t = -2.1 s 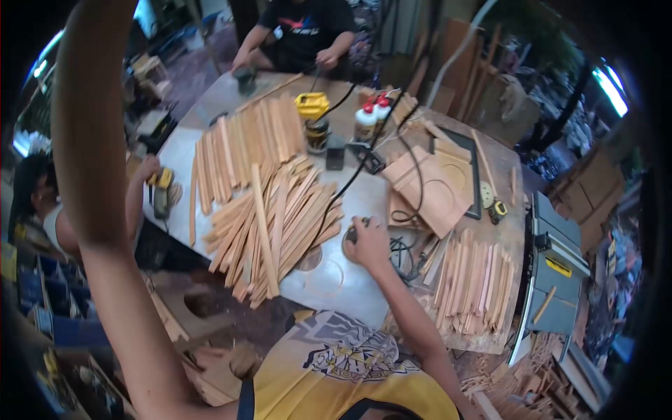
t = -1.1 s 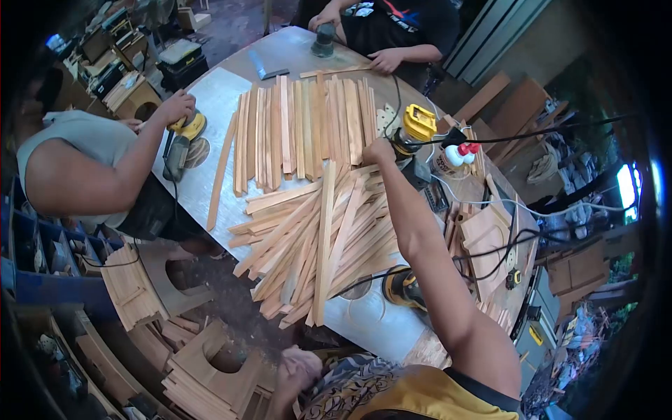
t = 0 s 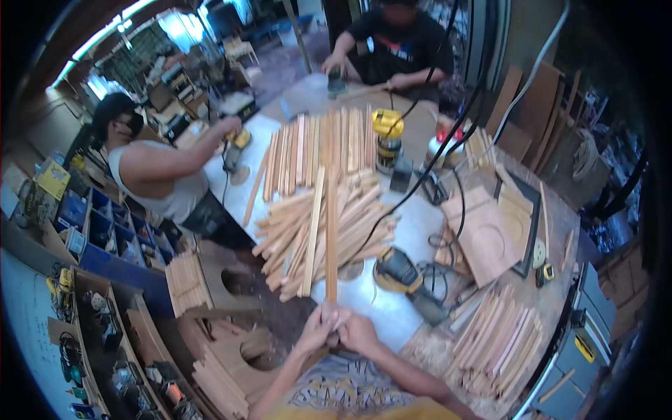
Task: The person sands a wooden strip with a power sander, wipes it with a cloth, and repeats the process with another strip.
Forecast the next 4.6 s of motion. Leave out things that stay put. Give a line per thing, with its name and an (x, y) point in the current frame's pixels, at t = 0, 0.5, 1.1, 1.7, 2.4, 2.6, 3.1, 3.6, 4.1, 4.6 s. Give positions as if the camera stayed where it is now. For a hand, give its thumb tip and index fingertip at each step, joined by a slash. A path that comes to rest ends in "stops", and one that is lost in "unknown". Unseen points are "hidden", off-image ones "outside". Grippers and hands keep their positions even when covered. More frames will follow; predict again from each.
yellow and black power sander: (398, 271) (390, 270) (396, 290) (372, 310) (342, 323) (349, 313) (368, 302) (391, 271) (363, 309) (364, 297)
long grooved wooden strip: (332, 226) (324, 298) (340, 325) (348, 324) (355, 314) (344, 330) (344, 332) stops
small pale cloth: (330, 315) (302, 360) (310, 356) (329, 340) (335, 334) (332, 342) (321, 354) (317, 365) (323, 358) (322, 360)
left hand: (335, 309)/(336, 304) (316, 355)/(306, 356) (313, 360)/(305, 360) (326, 346)/(321, 344) (331, 343)/(327, 340) (329, 348)/(328, 346) (321, 362)/(316, 359) (317, 369)/(312, 367) (321, 364)/(316, 362) (319, 364)/(316, 363)
right hand: (339, 324)/(341, 322) (387, 276)/(393, 246) (388, 293)/(389, 264) (369, 318)/(359, 294) (337, 327)/(330, 310) (340, 318)/(333, 301) (359, 304)/(356, 284) (379, 272)/(379, 249) (357, 313)/(351, 294) (355, 300)/(350, 281)

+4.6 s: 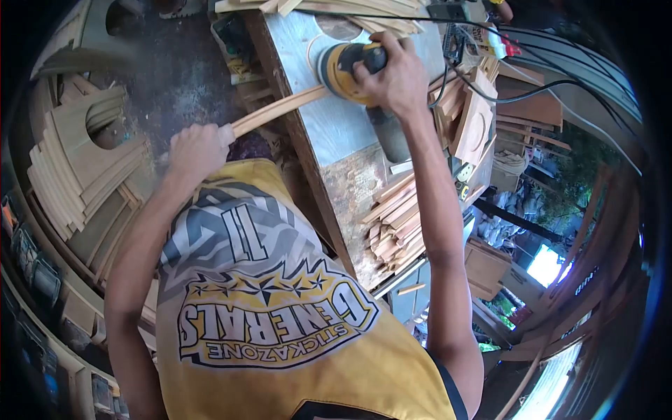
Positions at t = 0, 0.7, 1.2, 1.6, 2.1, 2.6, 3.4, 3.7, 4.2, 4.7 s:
yellow and black power sander: (353, 69) (351, 62) (362, 73) (336, 79) (305, 87) (384, 73) (363, 114) (368, 118) (345, 84) (361, 88)
long grooved wooden strip: (281, 107) (270, 108) (271, 109) (274, 110) (263, 121) (238, 87) (286, 104) (293, 110) (285, 102) (288, 97)
small pale cloth: (226, 134) (205, 143) (201, 148) (217, 134) (211, 144) (134, 198) (206, 145) (229, 126) (230, 104) (232, 96)
left hand: (219, 140)/(211, 138) (202, 154)/(193, 147) (202, 156)/(192, 150) (211, 144)/(202, 138) (208, 153)/(199, 148) (151, 194)/(138, 194) (207, 150)/(199, 145) (225, 130)/(218, 117) (221, 105)/(213, 102) (222, 101)/(213, 93)
right hand: (358, 64)/(371, 38) (359, 55)/(370, 30) (370, 64)/(385, 39) (341, 69)/(353, 43) (315, 87)/(323, 57) (388, 62)/(413, 46) (365, 112)/(384, 88) (375, 118)/(390, 91) (354, 82)/(363, 58) (368, 81)/(377, 60)

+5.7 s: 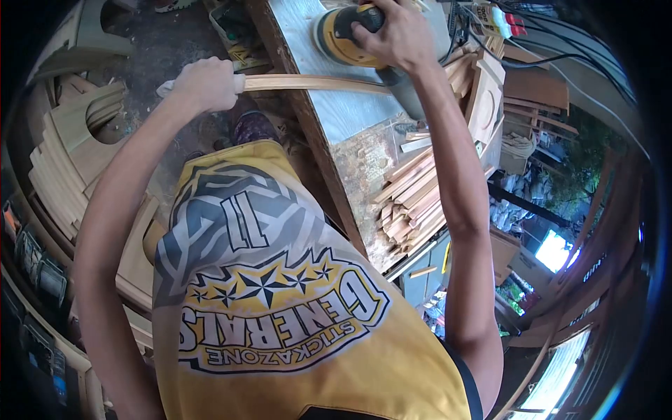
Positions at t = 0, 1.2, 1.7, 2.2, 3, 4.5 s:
yellow and black power sander: (350, 35) (303, 68) (313, 80) (343, 88) (411, 118) (337, 73)
long grooved wooden strip: (304, 82) (279, 92) (389, 97) (287, 97) (312, 92) (280, 77)
small pale cloth: (238, 83) (266, 89) (264, 93) (261, 97) (229, 100) (244, 83)
left hand: (224, 88)/(219, 82) (259, 87)/(245, 86) (266, 97)/(251, 88) (253, 102)/(241, 94) (225, 106)/(213, 98) (241, 88)/(229, 85)
right hand: (360, 31)/(365, 4) (314, 62)/(317, 31) (315, 80)/(317, 40) (347, 93)/(358, 60) (421, 114)/(435, 96) (341, 84)/(347, 46)

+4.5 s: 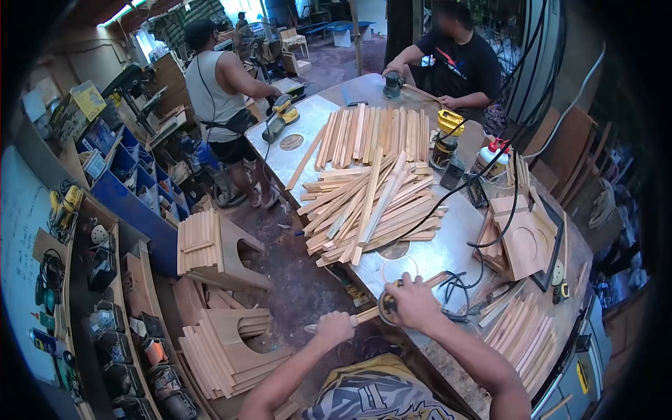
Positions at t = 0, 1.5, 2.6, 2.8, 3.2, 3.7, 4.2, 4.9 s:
yellow and black power sander: (392, 304) (436, 262) (430, 266) (438, 264) (439, 252) (439, 249) (431, 256) (393, 274)
long grooved wooden strip: (373, 312) (357, 310) (381, 299) (386, 305) (379, 312) stops
small pale cloth: (352, 320) (305, 349) (340, 341) (342, 347) (327, 338) (324, 333) (326, 329) (324, 323)
left hand: (350, 323)/(344, 322) (310, 348)/(301, 348) (345, 338)/(335, 347) (344, 345)/(337, 348) (333, 338)/(330, 342) (330, 338)/(322, 338) (331, 330)/(318, 329) (327, 326)/(314, 321)
right hand: (397, 309)/(391, 287) (429, 255)/(435, 234) (429, 266)/(433, 239) (436, 264)/(441, 238) (435, 249)/(442, 229) (436, 244)/(446, 221) (430, 249)/(433, 227) (398, 272)/(390, 254)

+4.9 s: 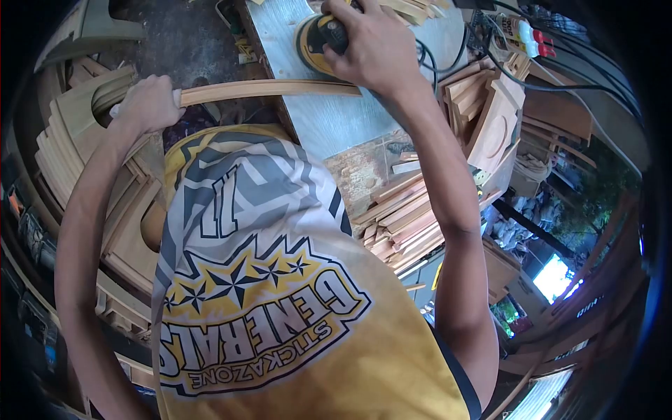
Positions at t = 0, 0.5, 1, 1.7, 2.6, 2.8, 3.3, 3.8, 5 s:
yellow and black power sander: (326, 43) (325, 58) (327, 57) (325, 77) (334, 78) (338, 70) (324, 76) (325, 84) (350, 91)
long grooved wooden strip: (265, 87) (262, 88) (265, 95) (261, 96) (267, 100) (271, 99) (265, 101) (264, 99) (273, 103)
small pale cloth: (176, 99) (177, 100) (180, 104) (181, 104) (186, 110) (188, 111) (190, 110) (193, 106) (195, 106)
left hand: (179, 103)/(161, 94) (180, 104)/(163, 97) (180, 107)/(164, 101) (182, 108)/(166, 100) (185, 116)/(168, 109) (185, 114)/(168, 109) (190, 114)/(173, 109) (192, 103)/(177, 103) (194, 103)/(178, 102)
right hand: (337, 46)/(340, 9) (338, 58)/(341, 18) (340, 60)/(340, 19) (339, 79)/(338, 41) (346, 81)/(343, 43) (351, 73)/(350, 36) (337, 82)/(335, 43) (339, 83)/(330, 48) (360, 90)/(354, 59)

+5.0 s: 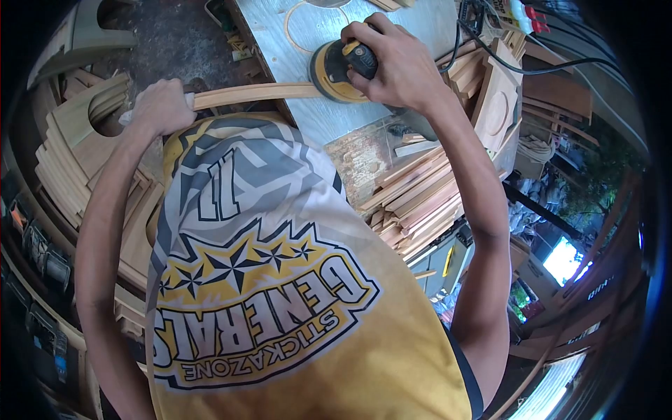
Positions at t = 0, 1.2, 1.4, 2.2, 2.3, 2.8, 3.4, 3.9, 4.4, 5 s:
yellow and black power sander: (343, 69) (361, 26) (364, 28) (371, 28) (371, 30) (370, 33) (385, 32) stops
long grooved wooden strip: (268, 91) (171, 69) (182, 40) hidden hidden hidden hidden outside outside outside
small pale cloth: (189, 101) (37, 216) (23, 218) hidden hidden hidden hidden (171, 93) (206, 105) (229, 120)
left hand: (187, 97)/(172, 99) (50, 203)/(38, 203) (33, 199)/(22, 203) unknown
right hand: (354, 68)/(345, 37) (364, 16)/outside (365, 18)/outside (371, 27)/outside (371, 26)/outside (374, 27)/(398, 1) (382, 20)/(412, 2) (383, 11)/outside stops

